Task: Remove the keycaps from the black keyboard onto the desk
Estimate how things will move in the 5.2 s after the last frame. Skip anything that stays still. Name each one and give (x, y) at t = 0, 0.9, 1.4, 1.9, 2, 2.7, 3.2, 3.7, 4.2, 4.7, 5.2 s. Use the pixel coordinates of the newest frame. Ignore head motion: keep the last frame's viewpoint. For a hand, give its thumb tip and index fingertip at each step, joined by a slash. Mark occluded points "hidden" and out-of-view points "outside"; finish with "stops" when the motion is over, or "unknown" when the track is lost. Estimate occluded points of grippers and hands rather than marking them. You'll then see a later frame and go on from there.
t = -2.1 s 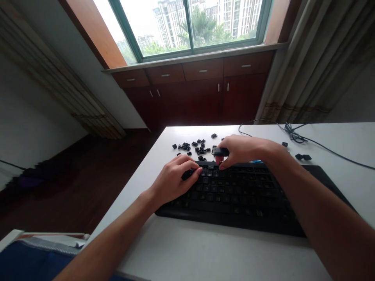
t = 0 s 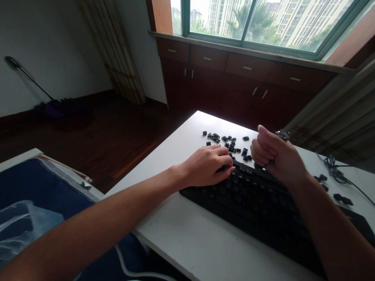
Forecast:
black handheld prying tool: (280, 138) (275, 152) (268, 155) (280, 143) (286, 140) (290, 132) (287, 133) (291, 132) (288, 135) (281, 139) (283, 138)
black keycap: hidden hidden hidden hidden hidden hidden (236, 139) (234, 139) (240, 143) (255, 140) (257, 136)
left hand: (234, 169)/(230, 169) (234, 168)/(229, 169) (233, 168)/(231, 168) (225, 153)/(224, 152) (225, 151)/(225, 148) (229, 146)/(237, 146) (238, 145)/(238, 140) (238, 143)/(238, 143) (250, 139)/(246, 140) (258, 136)/(262, 135) (257, 133)/(259, 131)
right hand: (257, 131)/(272, 155) (253, 141)/(263, 166) (245, 146)/(255, 167) (265, 127)/(257, 125) (267, 125)/(260, 126) (274, 129)/(268, 131) (272, 132)/(267, 137) (275, 132)/(271, 137) (275, 135)/(271, 141) (267, 146)/(263, 138) (266, 142)/(268, 140)

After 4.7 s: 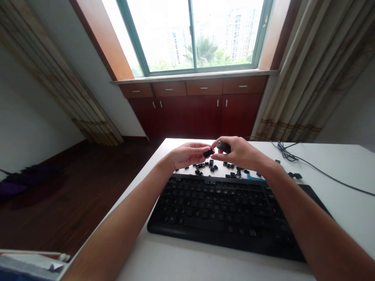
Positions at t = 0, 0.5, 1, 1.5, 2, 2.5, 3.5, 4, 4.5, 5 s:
black handheld prying tool: (224, 147) (225, 145) (222, 143) (222, 138) (220, 158) (224, 160) (221, 160) (217, 161) stops
black keycap: (208, 153) (208, 150) (210, 145) (208, 141) (173, 173) (175, 181) (177, 184) hidden hidden hidden
left hand: (208, 149)/(214, 147) (208, 147)/(211, 144) (211, 142)/(214, 143) (204, 140)/(207, 139) (172, 174)/(174, 170) (170, 187)/(176, 183) (171, 190)/(182, 183) (172, 191)/(182, 181) (172, 205)/(176, 203) (172, 206)/(175, 208)
right hand: (214, 157)/(212, 150) (213, 154)/(217, 150) (212, 149)/(215, 145) (210, 144)/(215, 142) (214, 168)/(218, 167) (217, 171)/(225, 169) (213, 167)/(222, 169) (208, 170)/(218, 171) (208, 170)/(218, 171) (205, 170)/(216, 170)

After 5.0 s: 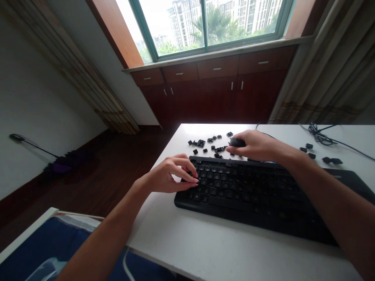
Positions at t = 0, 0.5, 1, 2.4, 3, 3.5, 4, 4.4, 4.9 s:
black handheld prying tool: (237, 142) (232, 137) (234, 134) (189, 163) (189, 165) (243, 137) (244, 143) (246, 175) (246, 190)
black keycap: hidden hidden hidden hidden hidden (199, 142) (203, 149) (223, 163) (224, 166)
left hand: (195, 185)/(199, 186) (195, 184)/(199, 183) (194, 183)/(198, 182) (188, 159)/(193, 155) (190, 161)/(195, 156) (197, 148)/(201, 143) (203, 153)/(208, 148) (217, 169)/(222, 163) (225, 175)/(233, 173)
right hand: (227, 152)/(238, 153) (216, 145)/(231, 151) (218, 143)/(231, 149) (166, 163)/(188, 177) (168, 164)/(189, 176) (233, 148)/(240, 148) (240, 155)/(246, 152) (232, 172)/(228, 166) (231, 185)/(227, 173)

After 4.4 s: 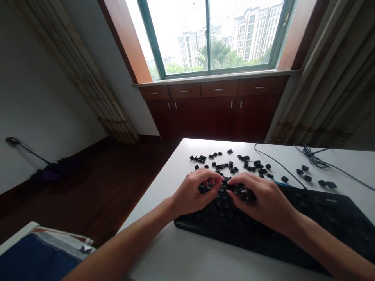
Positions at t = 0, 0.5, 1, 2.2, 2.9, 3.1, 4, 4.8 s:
black handheld prying tool: (247, 195) (248, 211) (250, 210) (228, 212) (230, 215) (231, 216) (232, 215) (222, 176)
black keycap: (225, 181) (226, 185) (228, 190) (211, 199) (211, 201) (212, 200) (212, 201) hidden
left hand: (220, 187)/(224, 181) (228, 195)/(235, 192) (228, 196)/(233, 187) (202, 167)/(206, 164) (203, 169)/(206, 168) stops
right hand: (234, 191)/(230, 185) (234, 205)/(230, 193) (239, 201)/(230, 190) (223, 208)/(212, 205) (221, 208)/(212, 205) (221, 210)/(212, 207) (228, 208)/(213, 205) (200, 174)/(219, 197)

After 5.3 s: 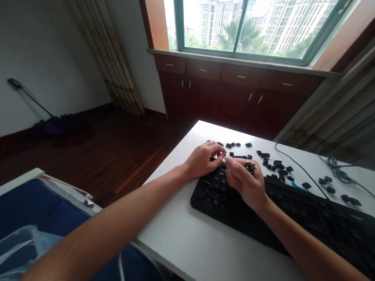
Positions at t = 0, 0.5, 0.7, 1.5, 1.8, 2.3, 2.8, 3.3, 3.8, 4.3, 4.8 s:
black handheld prying tool: (250, 168) (251, 167) (279, 167) (261, 166) (244, 180) (288, 161) (295, 161) (298, 159) (291, 143) (290, 141) (288, 140)
black keycap: hidden hidden hidden (238, 144) (238, 144) (238, 144) (240, 143) (244, 144) (265, 141) (270, 142) (272, 138)
left hand: (223, 156)/(226, 155) (222, 157)/(225, 156) (223, 157)/(225, 156) (216, 145)/(217, 142) (219, 145)/(218, 141) (236, 146)/(235, 139) (242, 147)/(243, 143) (249, 146)/(247, 144) (268, 137)/(264, 140) (271, 140)/(269, 138) (272, 138)/(272, 133)
right hand: (228, 158)/(240, 184) (231, 157)/(246, 187) (237, 157)/(250, 189) (242, 174)/(259, 177) (231, 194)/(248, 188) (274, 170)/(287, 173) (284, 168)/(292, 170) (285, 165)/(292, 168) (280, 148)/(275, 141) (276, 145)/(275, 144) (274, 142)/(273, 136)

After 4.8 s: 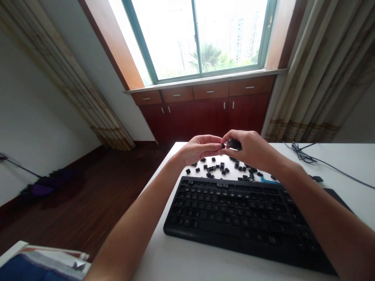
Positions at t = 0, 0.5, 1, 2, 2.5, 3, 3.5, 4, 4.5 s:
black handheld prying tool: (234, 144) (234, 143) (219, 158) (195, 181) (195, 184) (194, 185) (176, 155) (188, 142) (219, 152)
black keycap: (223, 146) (222, 143) (205, 159) (184, 181) (183, 182) (183, 183) hidden hidden hidden
left hand: (220, 147)/(224, 141) (217, 147)/(220, 139) (187, 162)/(189, 159) (179, 177)/(184, 173) (178, 178)/(183, 174) (179, 178)/(184, 175) (175, 175)/(180, 171) (179, 176)/(181, 173) (184, 171)/(186, 169)
right hand: (224, 150)/(223, 145) (223, 147)/(222, 141) (209, 163)/(206, 159) (188, 182)/(186, 183) (188, 185)/(185, 185) (186, 186)/(187, 187) (156, 155)/(175, 168) (171, 140)/(189, 150) (213, 156)/(214, 153)

